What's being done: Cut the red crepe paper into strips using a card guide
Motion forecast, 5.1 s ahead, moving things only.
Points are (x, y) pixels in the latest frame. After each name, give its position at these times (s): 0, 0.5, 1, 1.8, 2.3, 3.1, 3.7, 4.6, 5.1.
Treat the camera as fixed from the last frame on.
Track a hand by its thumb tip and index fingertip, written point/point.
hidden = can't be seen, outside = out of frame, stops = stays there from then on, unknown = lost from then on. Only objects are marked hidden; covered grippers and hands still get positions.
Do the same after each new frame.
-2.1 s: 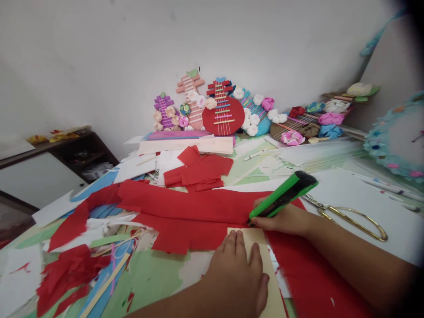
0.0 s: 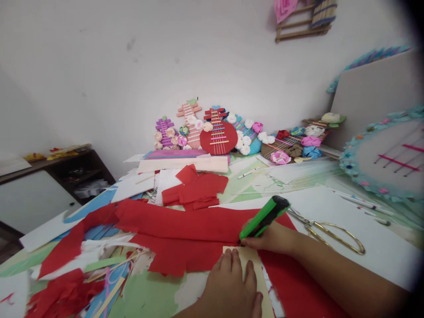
green utility knife: (264, 218) (264, 215) (265, 214) (265, 216) (265, 215) (268, 214) stops
right hand: (244, 243)/(244, 244) (244, 242)/(243, 243) (244, 240)/(243, 243) (247, 243)/(247, 245) (247, 241)/(248, 244) (249, 242)/(250, 243) (252, 243)/(251, 244) stops

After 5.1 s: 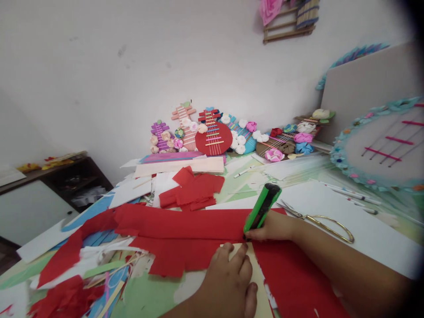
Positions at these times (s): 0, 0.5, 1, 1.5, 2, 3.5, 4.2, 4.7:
green utility knife: (262, 208) (261, 211) (259, 210) (261, 210) (263, 212) (278, 212) (279, 212) (277, 215)

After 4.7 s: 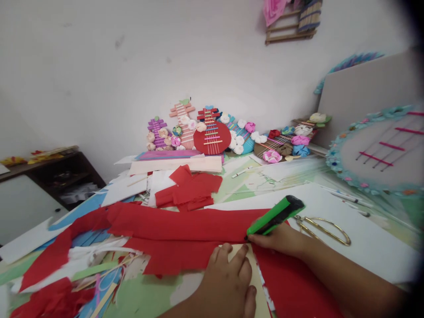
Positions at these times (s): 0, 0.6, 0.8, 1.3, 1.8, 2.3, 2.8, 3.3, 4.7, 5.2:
green utility knife: (276, 216) (277, 219) (282, 215) (279, 215) (278, 215) (282, 217) (321, 246) (269, 233) hidden (286, 209)
beige card guide: (255, 277) (255, 277) (255, 277) (255, 277) (255, 277) (255, 277) (245, 304) (193, 315) outside outside
left hand: (254, 290)/(249, 261) (254, 289)/(250, 261) (254, 290)/(249, 261) (255, 292)/(250, 261) (254, 290)/(250, 261) (254, 290)/(250, 262) (253, 279)/(236, 232) (208, 265)/(210, 271) (268, 317)/(270, 298) outside
right hand: (250, 237)/(253, 241) (251, 238)/(252, 241) (254, 235)/(253, 238) (254, 236)/(253, 239) (253, 237)/(254, 241) (253, 234)/(253, 238) (261, 210)/(253, 200) (239, 219)/(237, 212) unknown

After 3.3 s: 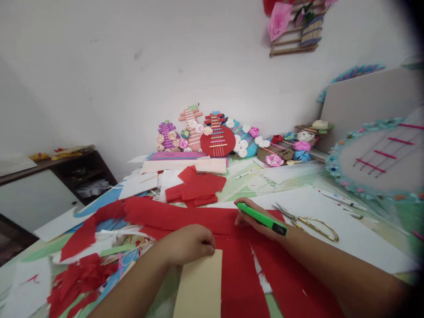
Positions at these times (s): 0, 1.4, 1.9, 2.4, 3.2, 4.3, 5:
green utility knife: (261, 218) hidden (276, 201) (279, 196) (298, 211) stops
gold-handled scissors: (308, 223) (308, 223) (308, 223) (308, 223) (301, 227) (337, 262) (274, 246)
large red crepe paper sheet: (208, 219) (208, 219) (208, 219) (215, 221) (223, 220) (224, 221) (220, 219)
left hand: (212, 249)/(214, 255) (262, 296)/(264, 281) (243, 315)/(241, 306) (225, 267)/(238, 246) (223, 194)/(222, 193) (223, 194)/(222, 192) (223, 190)/(225, 192)

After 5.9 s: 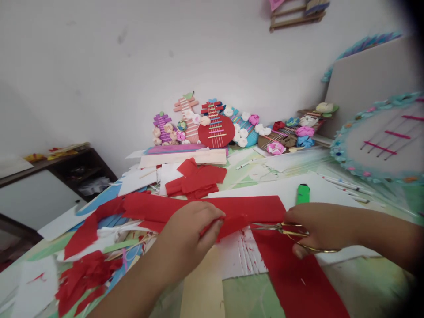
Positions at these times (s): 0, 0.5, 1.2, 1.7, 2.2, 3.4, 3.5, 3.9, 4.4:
gold-handled scissors: (290, 231) (277, 230) (274, 237) (274, 238) (274, 236) (273, 235) (273, 235) (264, 234) (267, 222)
left hand: (219, 218)/(225, 222) (215, 193)/(218, 195) (225, 193)/(224, 188) (241, 214)/(236, 197) (242, 215)/(237, 198) (241, 215)/(237, 200) (241, 215)/(237, 200) (240, 210)/(235, 197) (234, 221)/(230, 221)
right hand: (296, 256)/(298, 239) (286, 254)/(284, 230) (284, 264)/(280, 236) (284, 264)/(280, 237) (279, 245)/(281, 236) (279, 248)/(280, 236) (278, 254)/(279, 236) (268, 253)/(272, 235) (265, 232)/(274, 229)

